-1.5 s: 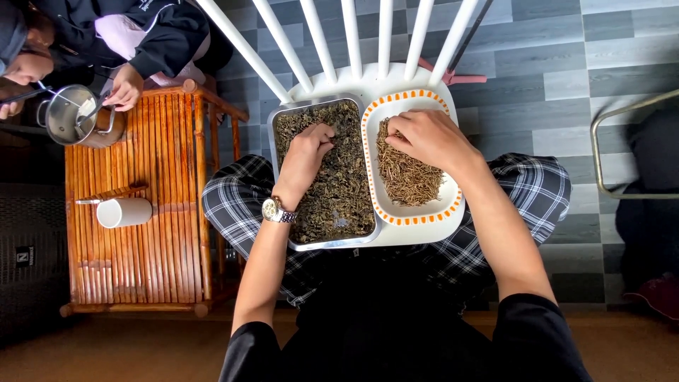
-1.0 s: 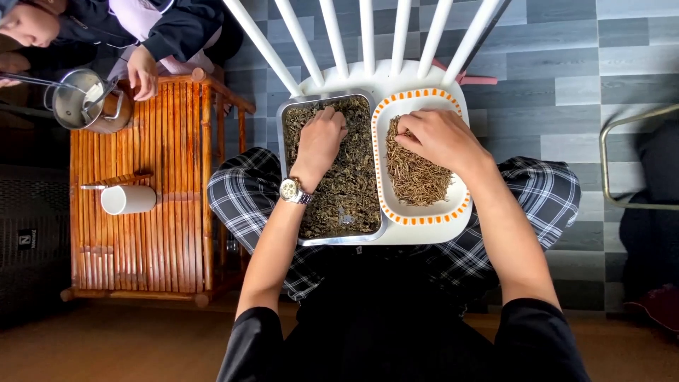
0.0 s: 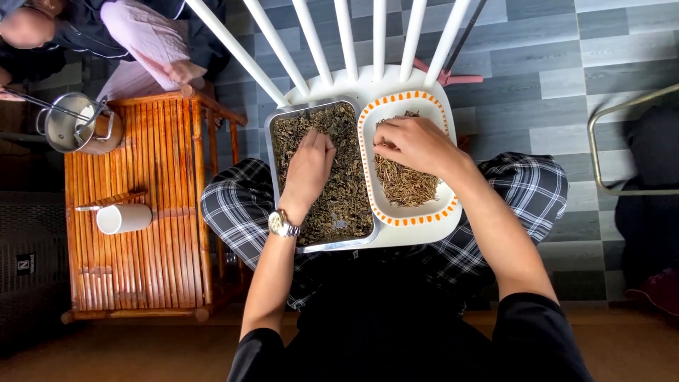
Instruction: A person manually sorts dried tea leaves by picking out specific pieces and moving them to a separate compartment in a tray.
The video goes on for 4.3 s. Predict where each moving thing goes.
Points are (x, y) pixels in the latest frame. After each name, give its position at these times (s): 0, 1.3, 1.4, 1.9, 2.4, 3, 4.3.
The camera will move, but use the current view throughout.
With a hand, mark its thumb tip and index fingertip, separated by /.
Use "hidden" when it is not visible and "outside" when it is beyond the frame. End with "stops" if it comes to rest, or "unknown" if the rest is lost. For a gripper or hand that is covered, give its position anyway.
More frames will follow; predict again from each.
dried tea stem: hidden (357, 168) (373, 158) hidden hidden hidden hidden
left hand: (332, 151)/(329, 154) (336, 179)/(337, 184) (331, 179)/(330, 181) (342, 142)/(339, 133) (351, 140)/(347, 140) (342, 141)/(341, 145) (329, 141)/(331, 145)
right hand: (378, 147)/(381, 149) (363, 174)/(362, 174) (376, 163)/(376, 164) (395, 151)/(406, 150) (393, 150)/(403, 150) (390, 149)/(402, 152) (386, 148)/(395, 150)

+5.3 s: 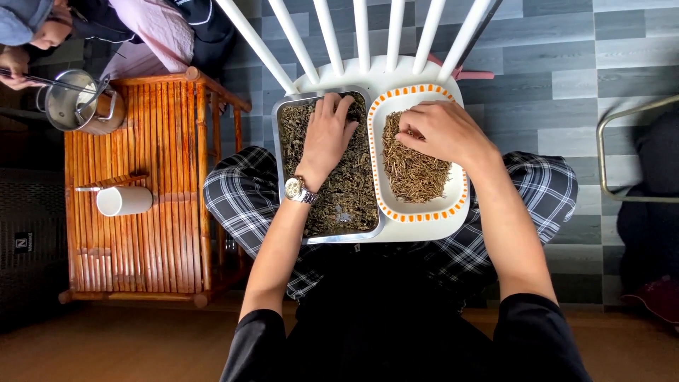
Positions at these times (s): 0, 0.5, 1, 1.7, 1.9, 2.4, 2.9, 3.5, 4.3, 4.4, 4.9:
left hand: (355, 123)/(350, 105) (353, 129)/(349, 118) (343, 135)/(341, 131) (360, 135)/(359, 114) (353, 138)/(356, 127) (341, 187)/(340, 168) (336, 161)/(332, 155) (340, 156)/(336, 157) (347, 152)/(341, 149) (347, 152)/(341, 150) (345, 155)/(337, 156)
right hand: (397, 135)/(410, 134) (398, 135)/(410, 133) (398, 135)/(407, 134) (398, 135)/(406, 133) (397, 137)/(406, 133) (396, 137)/(402, 132) (395, 138)/(400, 133) (393, 140)/(399, 134) (393, 140)/(398, 135) (393, 139)/(398, 134) (390, 143)/(395, 139)

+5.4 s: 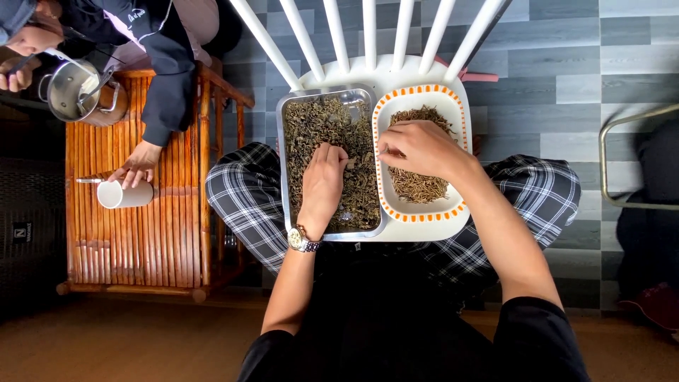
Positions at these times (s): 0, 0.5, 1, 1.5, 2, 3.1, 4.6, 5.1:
left hand: (346, 160)/(343, 164) (364, 167)/(362, 168) (369, 174)/(363, 171) (370, 171)/(367, 172) (356, 175)/(358, 176) (335, 135)/(330, 138) (354, 149)/(356, 125) (347, 131)/(349, 125)
right hand: (380, 156)/(384, 153) (366, 168)/(370, 168) (368, 171)/(371, 170) (373, 167)/(373, 168) (405, 158)/(410, 158) (395, 154)/(403, 154) (399, 135)/(403, 138) (396, 136)/(401, 139)

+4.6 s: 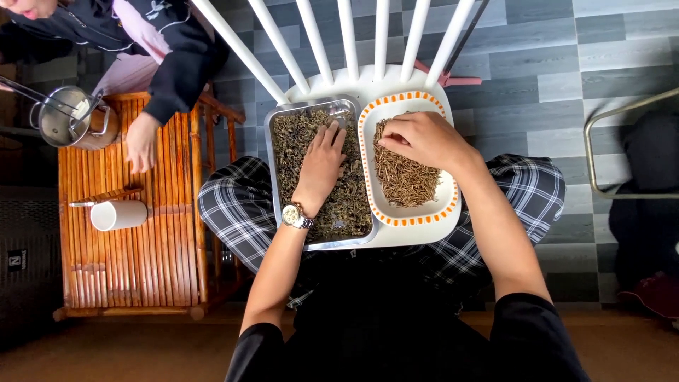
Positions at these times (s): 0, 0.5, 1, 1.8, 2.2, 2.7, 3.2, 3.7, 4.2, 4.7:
left hand: (342, 156)/(343, 133) (334, 139)/(336, 134) (323, 129)/(322, 123) (346, 148)/(346, 142) (342, 153)/(344, 145) (341, 146)/(337, 148) (343, 152)/(341, 152) (346, 172)/(343, 170) (344, 177)/(344, 177) (344, 175)/(340, 171)
right hand: (384, 140)/(388, 143) (381, 142)/(386, 144) (381, 142)/(385, 143) (382, 142)/(386, 144) (383, 143)/(388, 144) (384, 142)/(387, 143) (383, 143)/(388, 144) (368, 165)/(368, 164) (350, 177)/(350, 176) (351, 169)/(351, 170)

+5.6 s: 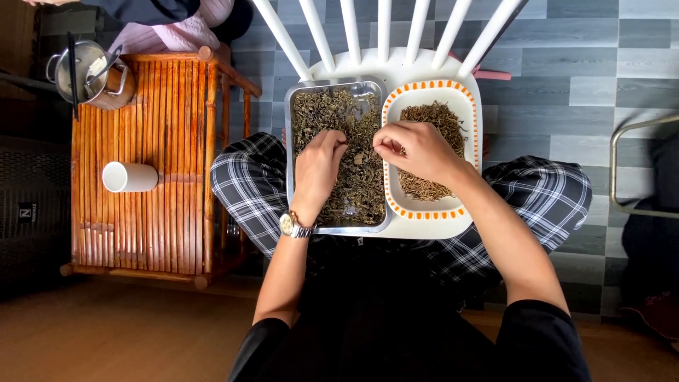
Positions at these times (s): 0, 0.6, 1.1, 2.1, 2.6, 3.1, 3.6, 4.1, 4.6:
left hand: (345, 145)/(343, 141) (349, 134)/(350, 132) (355, 135)/(354, 127) (356, 138)/(353, 132) (350, 156)/(353, 158) (354, 181)/(349, 175) (355, 189)/(345, 181) stops
right hand: (379, 147)/(377, 147) (381, 145)/(379, 146) (383, 144)/(382, 147) (387, 151)/(387, 150) (389, 178)/(387, 175) (356, 185)/(352, 179) (357, 187)/(357, 190) (359, 185)/(361, 193) (363, 188)/(362, 193)

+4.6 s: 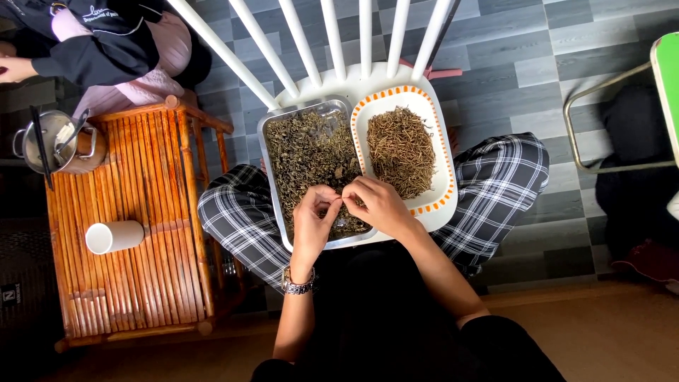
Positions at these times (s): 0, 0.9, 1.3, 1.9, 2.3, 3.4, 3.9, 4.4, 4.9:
left hand: (339, 200)/(333, 192) (343, 205)/(334, 196) (340, 204)/(336, 193) (334, 218)/(324, 213) (300, 182)/(300, 173) (326, 171)/(323, 169) (326, 173)/(323, 172) (320, 174)/(323, 168) (325, 172)/(323, 178)
right hand: (347, 196)/(348, 200) (348, 199)/(349, 203) (355, 195)/(353, 199) (395, 173)/(398, 176) (398, 172)/(399, 171) (395, 174)/(396, 176) stops

